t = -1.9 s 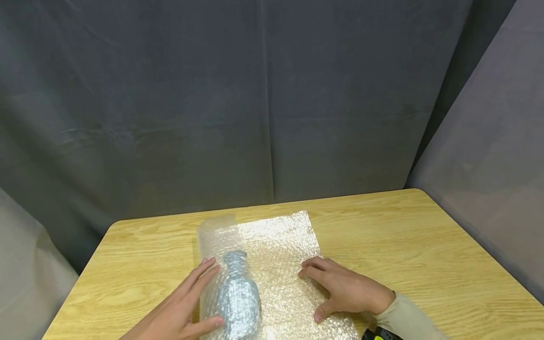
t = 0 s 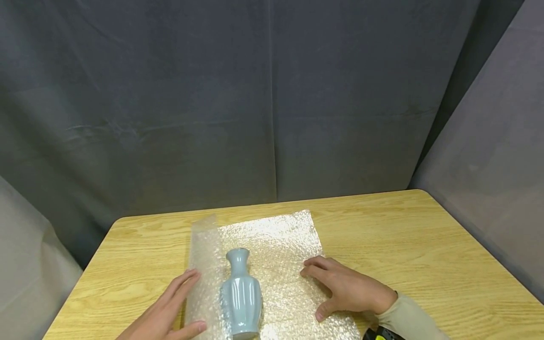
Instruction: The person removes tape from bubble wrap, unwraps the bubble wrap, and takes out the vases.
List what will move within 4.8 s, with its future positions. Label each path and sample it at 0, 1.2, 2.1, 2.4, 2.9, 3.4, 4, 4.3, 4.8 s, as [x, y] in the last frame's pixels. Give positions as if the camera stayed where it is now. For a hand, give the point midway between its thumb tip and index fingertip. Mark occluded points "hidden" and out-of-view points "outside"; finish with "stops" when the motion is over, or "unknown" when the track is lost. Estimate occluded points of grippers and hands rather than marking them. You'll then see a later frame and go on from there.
left hand: [216, 290] [222, 291] [207, 293] [202, 295] [193, 300] [188, 297] [185, 296] stops

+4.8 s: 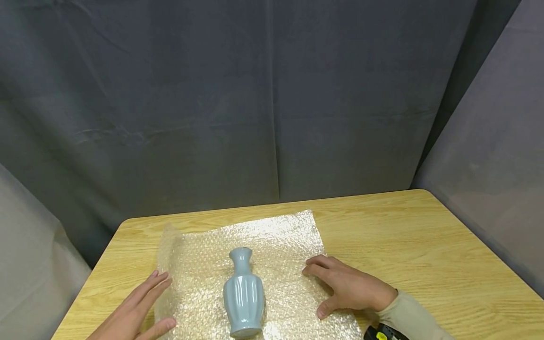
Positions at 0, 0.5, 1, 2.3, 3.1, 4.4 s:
left hand: [187, 293] [187, 292] [188, 293] [185, 290] [196, 283] [221, 240]

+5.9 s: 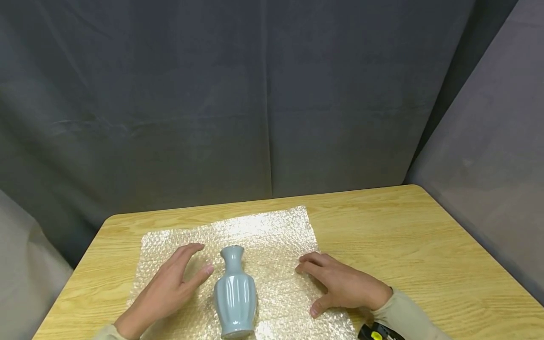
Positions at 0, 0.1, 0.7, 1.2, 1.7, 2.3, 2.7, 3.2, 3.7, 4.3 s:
left hand: [218, 253] [218, 253] [220, 259] [221, 265] [222, 270] [221, 276] [222, 280] [222, 284] unknown

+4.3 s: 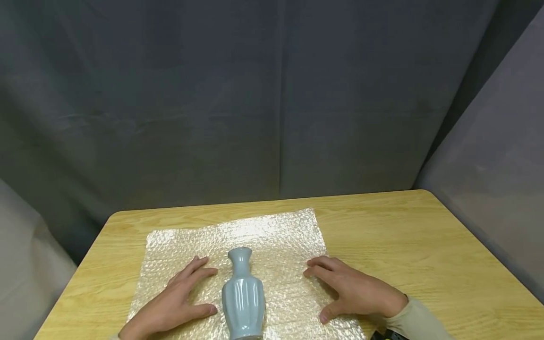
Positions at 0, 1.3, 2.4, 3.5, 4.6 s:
right hand: [317, 292] [317, 291] [309, 284] [285, 280] [262, 267]

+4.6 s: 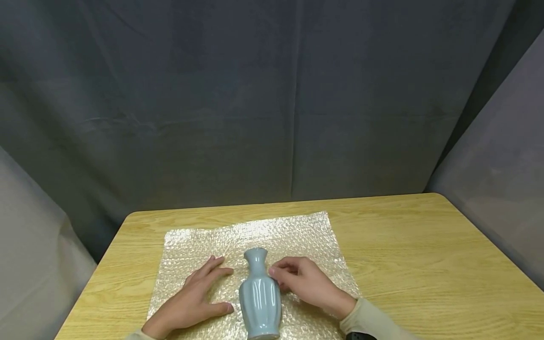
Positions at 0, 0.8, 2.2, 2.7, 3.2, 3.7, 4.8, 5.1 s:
right hand: [277, 267] [269, 264] [265, 267] [270, 268] [274, 266] [273, 266] [266, 263] [263, 270]

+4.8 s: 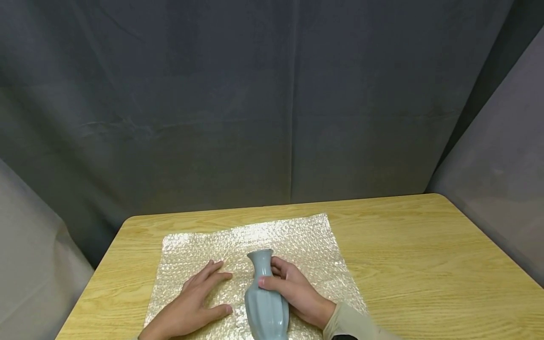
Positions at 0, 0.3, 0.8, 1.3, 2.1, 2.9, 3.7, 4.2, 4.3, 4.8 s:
pale blue ceramic vase: [266, 301] [264, 301] [264, 302] [263, 304] [262, 304] [260, 304] [260, 308] stops
right hand: [265, 267] [262, 274] [260, 278] [258, 284] [259, 289] [259, 292] [258, 297] [255, 303] stops

